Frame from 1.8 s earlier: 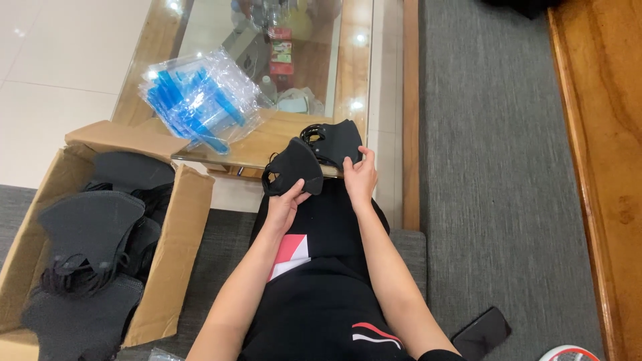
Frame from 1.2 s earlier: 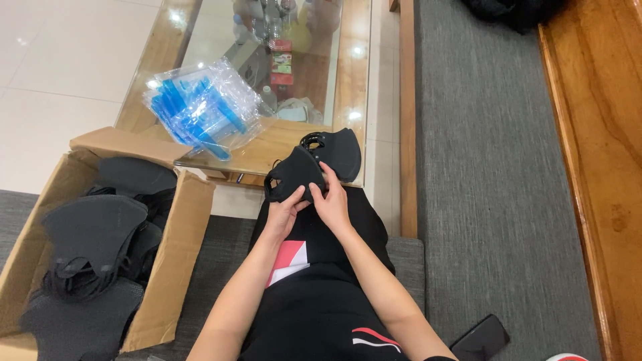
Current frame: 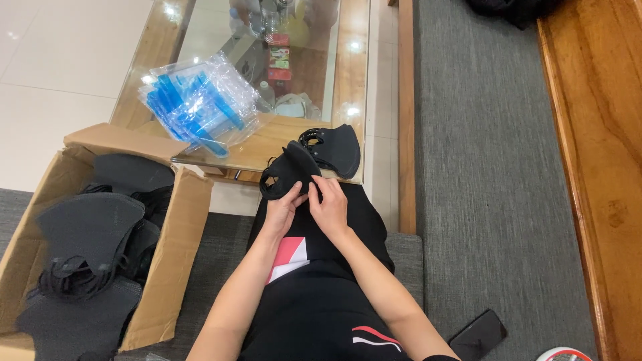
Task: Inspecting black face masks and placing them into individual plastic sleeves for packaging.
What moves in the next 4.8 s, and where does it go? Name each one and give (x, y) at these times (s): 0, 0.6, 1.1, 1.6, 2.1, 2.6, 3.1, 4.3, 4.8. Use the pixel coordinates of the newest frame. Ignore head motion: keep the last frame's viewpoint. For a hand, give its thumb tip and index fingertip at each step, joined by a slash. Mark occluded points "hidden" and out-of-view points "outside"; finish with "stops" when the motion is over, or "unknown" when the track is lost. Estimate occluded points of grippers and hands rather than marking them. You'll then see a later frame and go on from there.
bunch of black face masks: (284, 175) (287, 175) (289, 170) (293, 172) (299, 176) (301, 179) (303, 167) (300, 191) (286, 183)
black face mask: (300, 164) (318, 151) (338, 148) stops
left hand: (301, 179)/(296, 169) (300, 181)/(295, 169) (299, 180)/(293, 170) (303, 183)/(297, 170) (310, 187)/(296, 171) (310, 187)/(298, 171) (315, 176)/(303, 172) (324, 195)/(305, 188) (315, 184)/(291, 184)
right hand: (311, 183)/(310, 178) (330, 166)/(331, 163) (350, 161)/(356, 157) (343, 164)/(348, 153) (342, 164)/(348, 153) (344, 166)/(350, 156) (321, 168)/(328, 148) (320, 168)/(323, 167) (317, 188)/(316, 182)

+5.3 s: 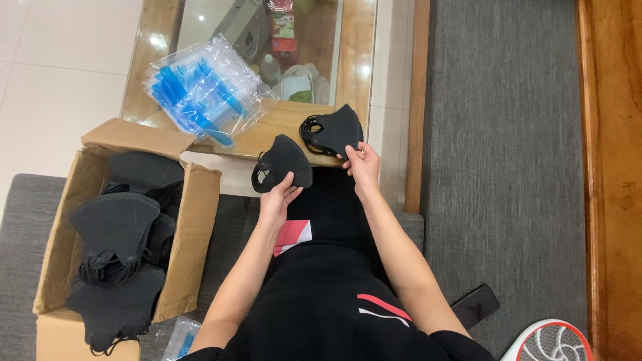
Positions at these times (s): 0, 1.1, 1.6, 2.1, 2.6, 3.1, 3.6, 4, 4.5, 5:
bunch of black face masks: (284, 164) (289, 162) (299, 166) (299, 171) (296, 181) (290, 170) (286, 165) (284, 165) (293, 165) (297, 163)
black face mask: hidden hidden hidden hidden hidden (309, 157) (303, 150) (338, 131) stops
left hand: (297, 168)/(287, 175) (304, 168)/(293, 165) (311, 172)/(296, 168) (315, 180)/(302, 173) (319, 186)/(305, 176) (313, 177)/(298, 169) (309, 170)/(301, 160) (299, 172)/(295, 175) (305, 176)/(301, 171) (307, 175)/(303, 168)
right hand: (347, 147)/(347, 144) (346, 148)/(356, 140) (316, 164)/(326, 144) (315, 163)/(325, 136) (317, 159)/(316, 150) (316, 169)/(319, 162) (318, 164)/(316, 158) (348, 146)/(348, 143) (352, 145)/(357, 142) (352, 146)/(360, 136)

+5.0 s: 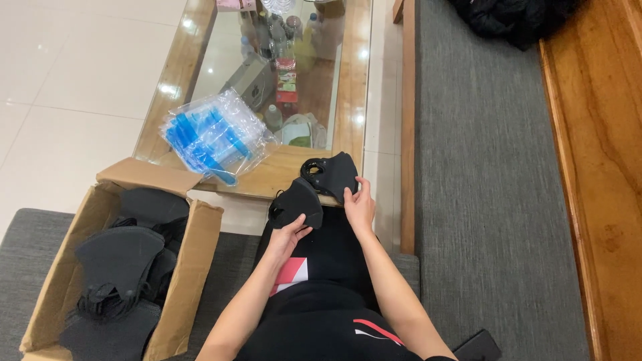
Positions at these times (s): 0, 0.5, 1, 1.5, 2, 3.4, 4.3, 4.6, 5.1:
bunch of black face masks: (297, 205) (294, 207) (290, 212) (289, 214) (288, 217) (290, 206) (290, 206) (290, 206) (287, 215)
left hand: (306, 216)/(302, 209) (304, 216)/(301, 209) (308, 221)/(303, 210) (308, 223)/(303, 208) (307, 223)/(302, 206) (298, 222)/(290, 220) (297, 219)/(291, 214) (298, 220)/(293, 215) (305, 224)/(300, 210)
right hand: (348, 190)/(356, 180) (311, 203)/(321, 185) (307, 204)/(307, 184) (303, 203)/(299, 189) (300, 204)/(303, 204) (347, 191)/(348, 187) (342, 189)/(348, 177) (304, 206)/(312, 186) (300, 204)/(297, 185)

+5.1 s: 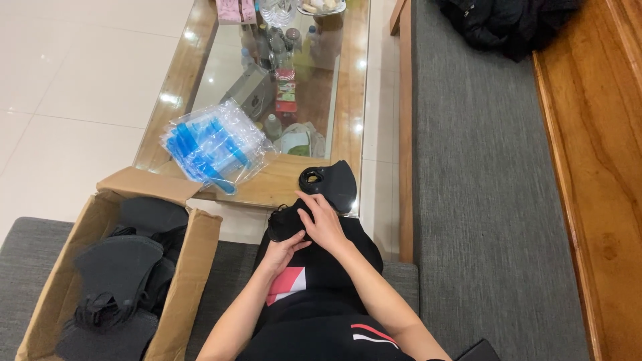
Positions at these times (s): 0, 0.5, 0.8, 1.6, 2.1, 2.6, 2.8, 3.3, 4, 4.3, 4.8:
black face mask: hidden hidden hidden hidden (293, 207) (337, 178) stops
right hand: (300, 211)/(297, 192) (299, 206)/(298, 207) (299, 206)/(296, 207) (301, 217)/(301, 209) (309, 222)/(302, 218) (345, 193)/(346, 189) (345, 195)/(349, 191) (344, 198)/(351, 187) (336, 199)/(343, 187) (306, 212)/(312, 194) (302, 212)/(302, 188)

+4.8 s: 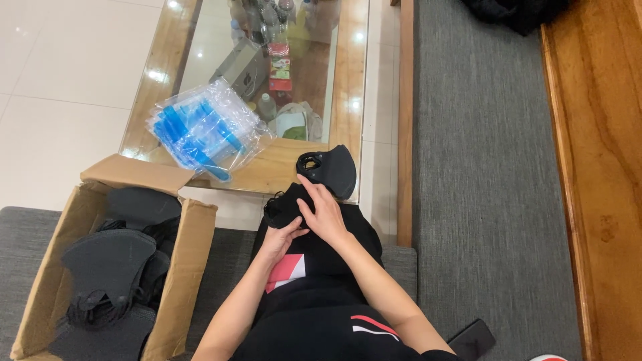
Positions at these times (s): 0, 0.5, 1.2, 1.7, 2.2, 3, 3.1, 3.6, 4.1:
black face mask: hidden hidden (293, 193) (334, 165) stops
right hand: (301, 201)/(300, 177) (298, 196)/(296, 195) (305, 213)/(300, 208) (342, 180)/(344, 175) (348, 183)/(360, 172) (341, 182)/(346, 170) (340, 182)/(347, 170) (318, 195)/(323, 181) (303, 208)/(308, 179)

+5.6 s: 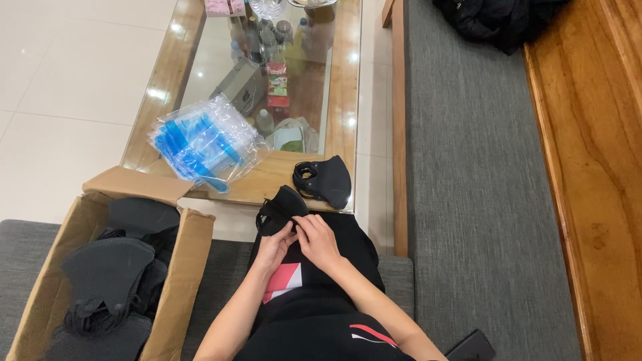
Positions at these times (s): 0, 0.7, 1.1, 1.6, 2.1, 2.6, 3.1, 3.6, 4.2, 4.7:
bunch of black face masks: (279, 214) (282, 218) (285, 212) (287, 211) (289, 211) (295, 216) (275, 244) (280, 236) (296, 221) (306, 217)
black face mask: (289, 203) (301, 191) (333, 173) stops
left hand: (294, 223)/(290, 217) (292, 226)/(289, 219) (293, 225)/(289, 220) (294, 226)/(289, 221) (297, 226)/(292, 222) (302, 224)/(297, 218) (280, 255)/(274, 265) (283, 248)/(281, 255) (303, 234)/(305, 223) (319, 230)/(310, 216)
right hand: (298, 226)/(293, 220) (317, 202)/(319, 194) (343, 191)/(345, 186) (344, 191)/(359, 183) (337, 192)/(345, 175) (320, 223)/(331, 201) (340, 252)/(353, 219) (391, 281)/(409, 261) (388, 254)/(400, 233) (328, 204)/(331, 181)

